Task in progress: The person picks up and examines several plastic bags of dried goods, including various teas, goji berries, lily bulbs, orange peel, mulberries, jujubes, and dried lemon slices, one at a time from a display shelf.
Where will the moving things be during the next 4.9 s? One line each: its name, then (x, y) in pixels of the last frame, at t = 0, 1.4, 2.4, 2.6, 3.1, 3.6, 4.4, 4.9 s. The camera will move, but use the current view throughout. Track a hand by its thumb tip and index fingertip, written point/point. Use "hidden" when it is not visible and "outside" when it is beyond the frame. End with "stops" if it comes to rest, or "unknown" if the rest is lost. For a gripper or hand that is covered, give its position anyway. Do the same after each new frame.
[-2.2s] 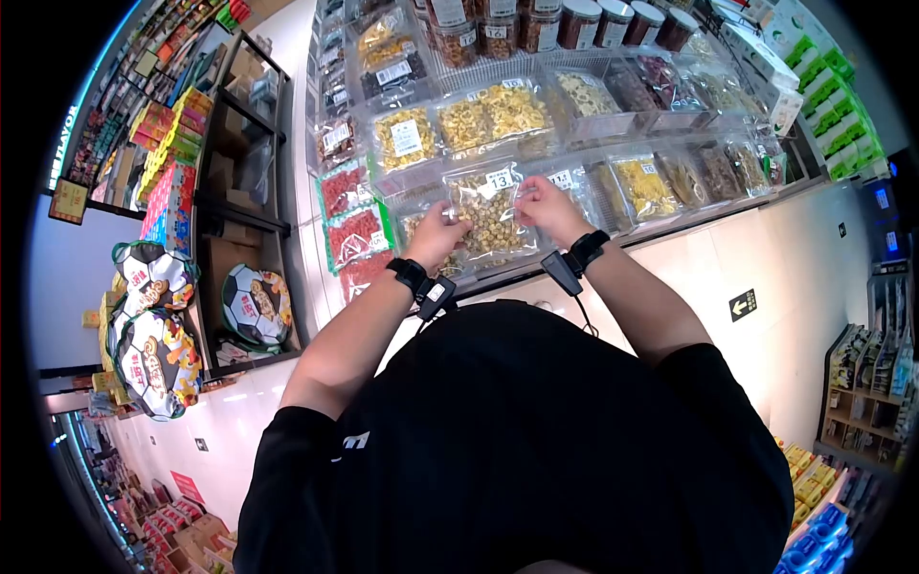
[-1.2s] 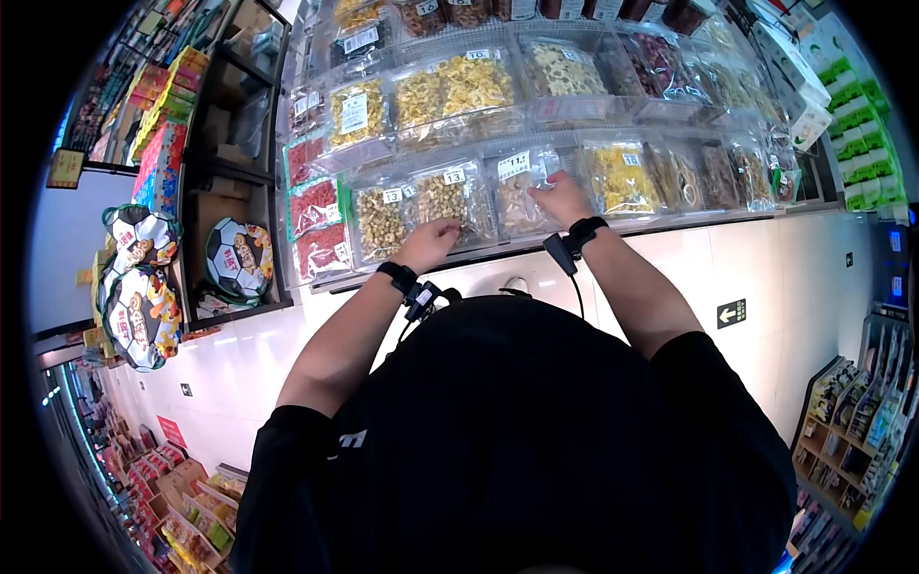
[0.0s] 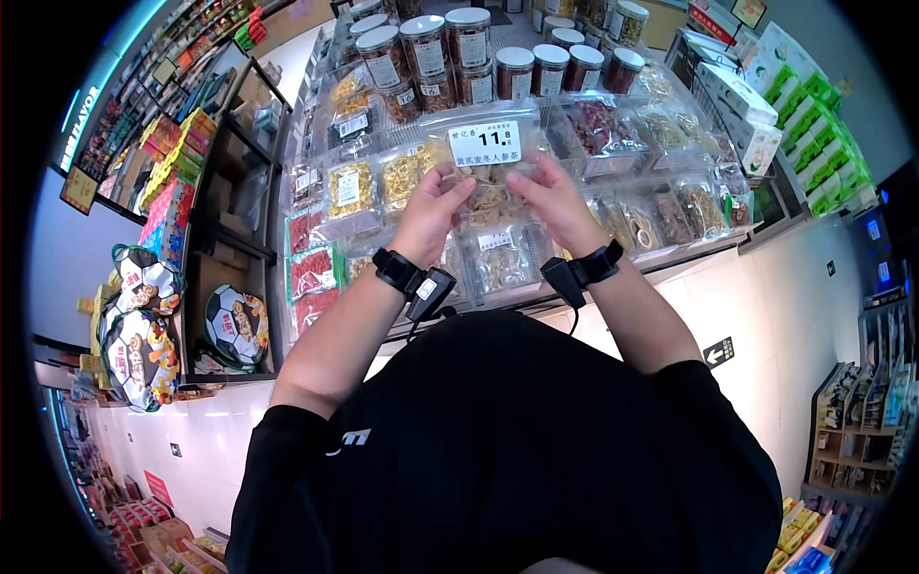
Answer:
clear bag of ginseng tea with large white label: (491, 166) (476, 182) (502, 250) stops
bag of yellow dried chrysanthemums: (596, 218) (596, 218) (596, 218) (596, 218) (596, 218) (581, 234) (666, 149) (693, 140)
left hand: (472, 178)/(462, 164) (458, 201)/(453, 182) (355, 334)/(363, 329) (342, 351)/(351, 344) (430, 293)/(440, 289) (531, 253)/(534, 251) (631, 177)/(606, 146) (648, 157)/(614, 113)
right hand: (511, 179)/(511, 152) (495, 184)/(502, 157) (505, 245)/(522, 239) (503, 242)/(520, 230) (583, 220)/(592, 214) (583, 225)/(593, 231) (676, 152)/(659, 131) (701, 126)/(699, 92)

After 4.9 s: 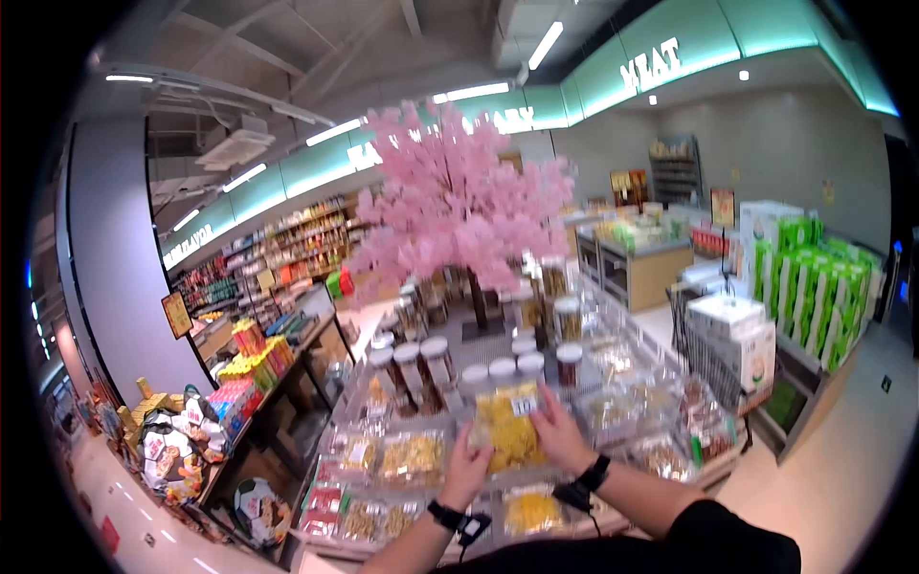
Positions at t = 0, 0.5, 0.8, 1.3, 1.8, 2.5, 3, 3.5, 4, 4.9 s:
bag of yellow dried chrysanthemums: (513, 426) (504, 398) (506, 391) (509, 394) (510, 398) (503, 422) (528, 504) (524, 510) (538, 499) (538, 499)
left hand: (490, 445)/(470, 419) (481, 414)/(457, 387) (478, 405)/(466, 386) (475, 400)/(486, 393) (499, 419)/(496, 401) (486, 431)/(489, 429) (477, 495)/(479, 497) (452, 504)/(457, 505) (469, 496)/(476, 497) (547, 486)/(554, 490)
right hand: (533, 412)/(537, 384) (533, 384)/(531, 361) (534, 383)/(526, 370) (538, 391)/(528, 379) (535, 396)/(525, 393) (527, 424)/(522, 422) (541, 498)/(547, 503) (538, 505)/(545, 507) (589, 478)/(594, 479) (586, 481)/(588, 488)

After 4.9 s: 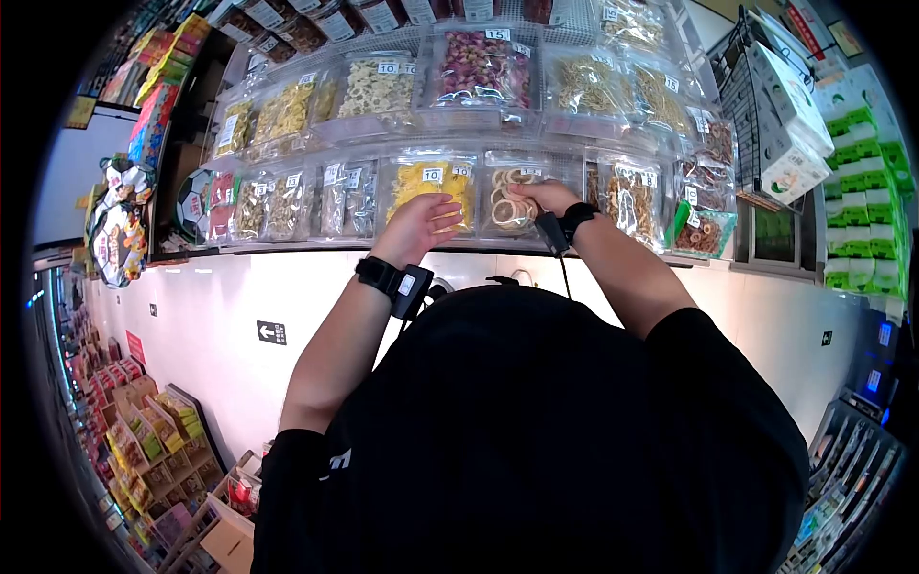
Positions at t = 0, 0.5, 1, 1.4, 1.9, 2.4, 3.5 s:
bag of dried lemon slices: (514, 197) (523, 189) (588, 123) (585, 131) (567, 124) (557, 118) (531, 192)
left hand: (437, 191)/(451, 193) (516, 174)/(521, 164) (559, 114)/(545, 54) (512, 93)/(546, 72) (508, 103)/(514, 47) (506, 111)/(515, 74) (512, 195)/(508, 176)
right hand: (513, 181)/(515, 189) (551, 170)/(545, 146) (627, 145)/(599, 86) (648, 118)/(606, 83) (625, 126)/(589, 90) (606, 112)/(579, 94) (589, 207)/(588, 197)

